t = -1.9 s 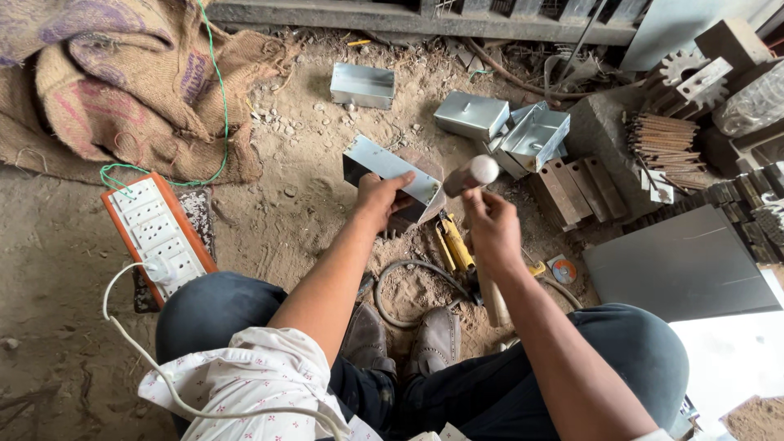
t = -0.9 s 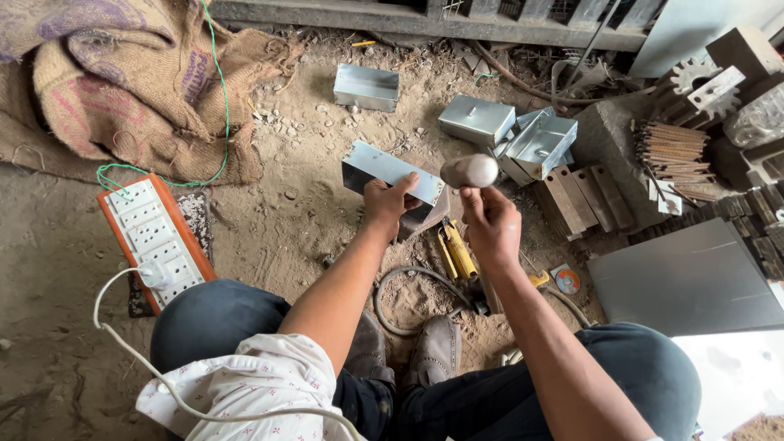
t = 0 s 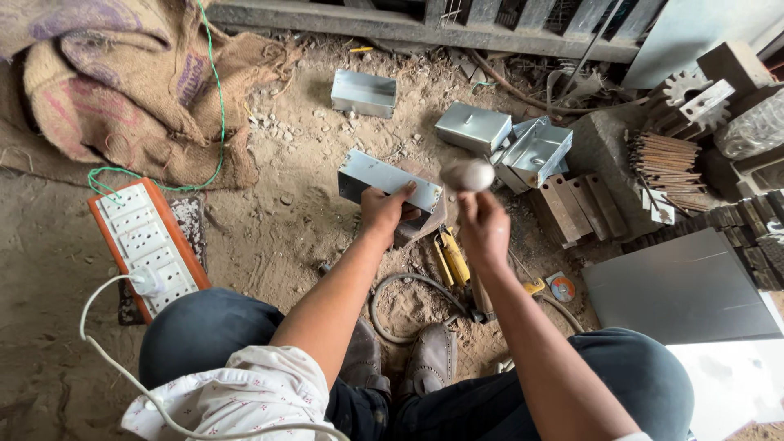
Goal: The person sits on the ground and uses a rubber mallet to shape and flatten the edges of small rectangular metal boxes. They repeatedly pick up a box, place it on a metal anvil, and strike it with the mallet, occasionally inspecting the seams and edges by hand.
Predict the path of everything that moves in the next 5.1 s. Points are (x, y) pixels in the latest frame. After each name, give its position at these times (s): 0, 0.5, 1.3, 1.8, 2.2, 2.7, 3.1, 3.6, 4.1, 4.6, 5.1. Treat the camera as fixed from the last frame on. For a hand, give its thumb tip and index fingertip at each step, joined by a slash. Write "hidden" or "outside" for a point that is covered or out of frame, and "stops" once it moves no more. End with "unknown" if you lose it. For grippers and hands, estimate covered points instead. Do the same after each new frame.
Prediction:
open rectangular metal box with welded seams: (388, 187) (404, 168) (389, 218) (392, 221) (393, 225) (393, 229) (396, 226) (407, 180) (392, 197) (393, 234) (397, 236)
hammer with wooden handle: (478, 230) (449, 298) (432, 348) stops
left hand: (410, 185)/(410, 189) (397, 152)/(401, 153) (371, 195)/(380, 202) (380, 204)/(389, 205) (380, 204)/(388, 206) (382, 205)/(387, 209) (380, 186)/(389, 173) (344, 177)/(318, 142) (370, 208)/(326, 133) (404, 240)/(364, 153) (411, 251)/(377, 156)
right hand: (464, 192)/(465, 188) (435, 281)/(450, 293) (468, 225)/(465, 201) (409, 279)/(440, 209) (406, 282)/(438, 213) (412, 288)/(445, 216) (446, 223)/(439, 219) (481, 201)/(455, 199) (462, 215)/(417, 229) (439, 258)/(432, 193) (420, 282)/(427, 194)

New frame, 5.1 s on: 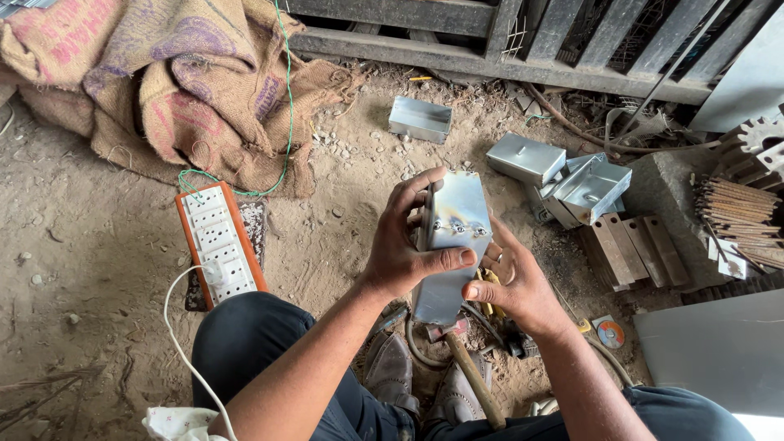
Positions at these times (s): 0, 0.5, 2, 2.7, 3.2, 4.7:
open rectangular metal box with welded seams: (450, 247) (450, 248) (447, 250) (447, 254) (449, 251) (486, 229)
left hand: (465, 262)/(439, 171) (465, 261)/(439, 171) (458, 250)/(436, 172) (456, 241)/(435, 173) (457, 252)/(437, 173) (413, 181)/(401, 165)
right hand: (470, 293)/(479, 212) (470, 293)/(486, 213) (456, 306)/(465, 219) (450, 302)/(462, 224) (449, 305)/(465, 221) (481, 252)/(493, 224)

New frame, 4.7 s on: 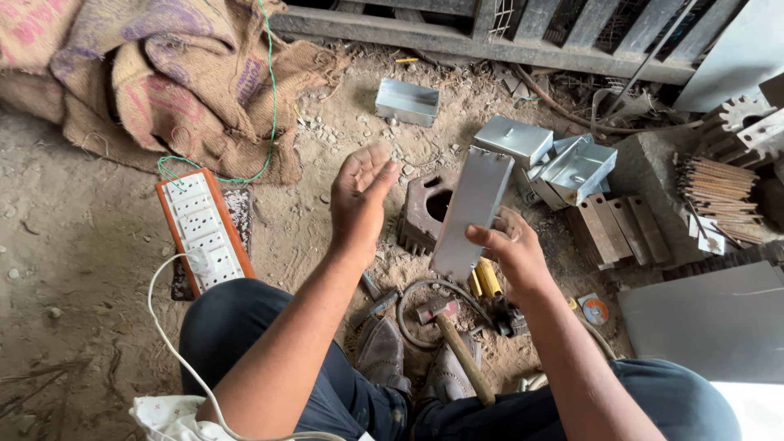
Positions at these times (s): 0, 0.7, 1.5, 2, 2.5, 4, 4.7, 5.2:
open rectangular metal box with welded seams: (473, 213) (461, 213) (457, 199) (458, 207) stops
left hand: (399, 167)/(387, 151) (448, 249)/(434, 233) (419, 194)/(399, 158) (429, 216)/(423, 205) outside/(243, 439) (299, 336)/(295, 342) outside (434, 257)/(420, 265)
right hand: (469, 237)/(481, 210) (483, 219)/(494, 212) (478, 207)/(486, 197) (508, 197)/(507, 186) outside (704, 347)/(717, 361) (771, 316)/outside (535, 264)/(546, 246)

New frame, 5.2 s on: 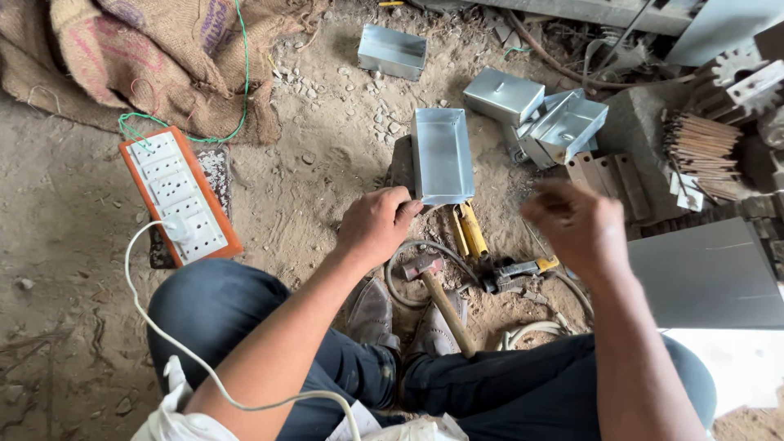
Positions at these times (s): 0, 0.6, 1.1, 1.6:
left hand: (419, 201)/(404, 211) (460, 203)/(452, 218) (461, 221)/(450, 229) (464, 219)/(455, 230)
right hand: (523, 205)/(534, 187) (467, 212)/(475, 196) (465, 225)/(473, 200) (472, 223)/(473, 201)

